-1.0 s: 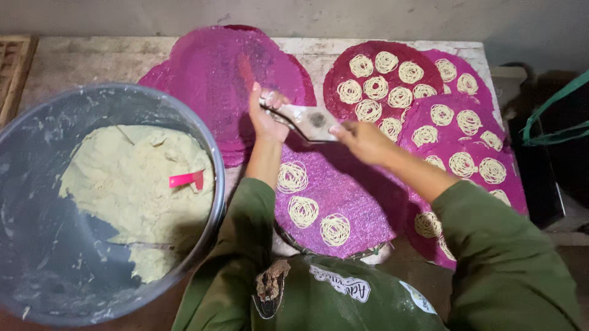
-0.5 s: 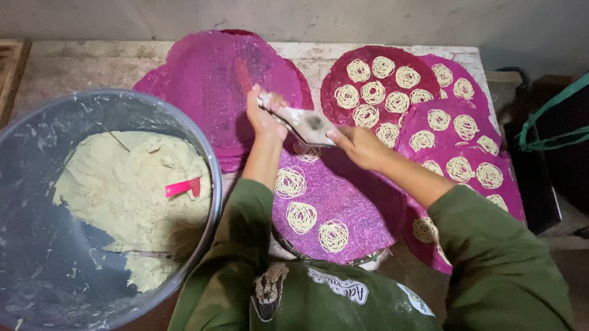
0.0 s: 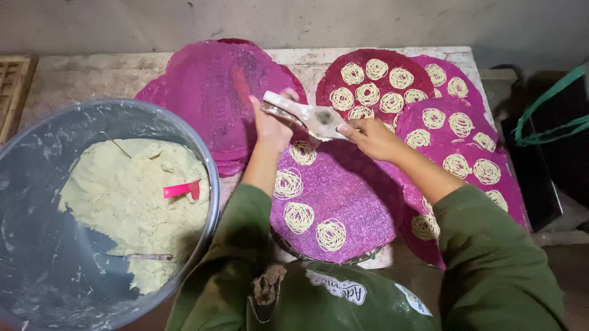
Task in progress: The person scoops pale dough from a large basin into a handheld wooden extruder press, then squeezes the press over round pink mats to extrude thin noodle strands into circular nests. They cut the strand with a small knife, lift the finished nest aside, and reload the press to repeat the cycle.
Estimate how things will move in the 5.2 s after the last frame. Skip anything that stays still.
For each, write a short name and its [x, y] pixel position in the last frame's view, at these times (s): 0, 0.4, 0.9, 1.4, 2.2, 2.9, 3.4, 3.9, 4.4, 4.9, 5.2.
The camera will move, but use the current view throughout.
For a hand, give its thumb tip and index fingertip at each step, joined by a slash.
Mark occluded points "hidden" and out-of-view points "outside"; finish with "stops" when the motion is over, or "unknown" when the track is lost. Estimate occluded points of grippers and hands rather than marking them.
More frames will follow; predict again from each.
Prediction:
wooden dough extruder press: [317, 120] [331, 108] [290, 155] [203, 284] [37, 293] [37, 282] [40, 286] [44, 284] [51, 280] [68, 274] [59, 265]
left hand: [257, 94]/[282, 98] [293, 104]/[308, 120] [302, 171]/[309, 151] [183, 271]/[191, 256] [70, 283]/[42, 276] [56, 291]/[25, 293] [55, 292]/[23, 296] [60, 290]/[30, 294] [61, 288]/[32, 294] [66, 275]/[38, 283] [72, 266]/[47, 273]
right hand: [339, 126]/[344, 134] [346, 118]/[347, 127] [332, 187]/[335, 163] [246, 264]/[250, 255] [291, 176]/[279, 167] [320, 184]/[302, 173] [316, 189]/[316, 181] [332, 186]/[315, 178] [331, 183]/[316, 174] [315, 171]/[306, 163] [234, 186]/[209, 184]

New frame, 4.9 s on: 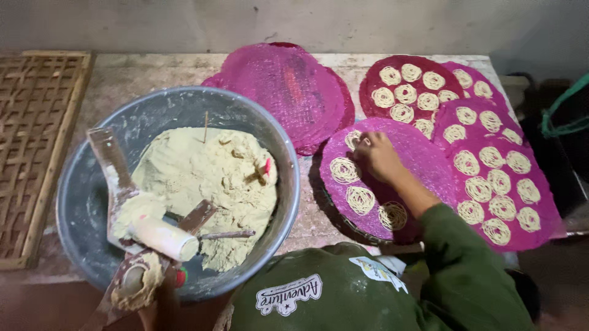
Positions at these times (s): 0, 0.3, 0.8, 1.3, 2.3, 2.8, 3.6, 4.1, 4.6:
wooden dough extruder press: [147, 244] [138, 236] [149, 236] [179, 206] [188, 211] [164, 212] [112, 209] [122, 220] [125, 208]
thin metal dough scooping utensil: [226, 234] [226, 234] [226, 234] [226, 234] [226, 234] [226, 234] hidden hidden [258, 202]
left hand: [145, 244]/[123, 250] [148, 237]/[128, 242] [156, 236]/[136, 236] [195, 235]/[195, 225] [207, 239]/[203, 229] [187, 236]/[174, 222] [136, 211]/[113, 205] [149, 217]/[122, 212] [149, 210]/[115, 200]
right hand: [361, 153]/[352, 147] [307, 157]/[289, 153] [209, 188]/[190, 176] [235, 197]/[213, 192] [239, 220]/[221, 221] [229, 201]/[206, 205] [219, 200]/[202, 190] [246, 197]/[250, 194] [274, 196]/[261, 198]

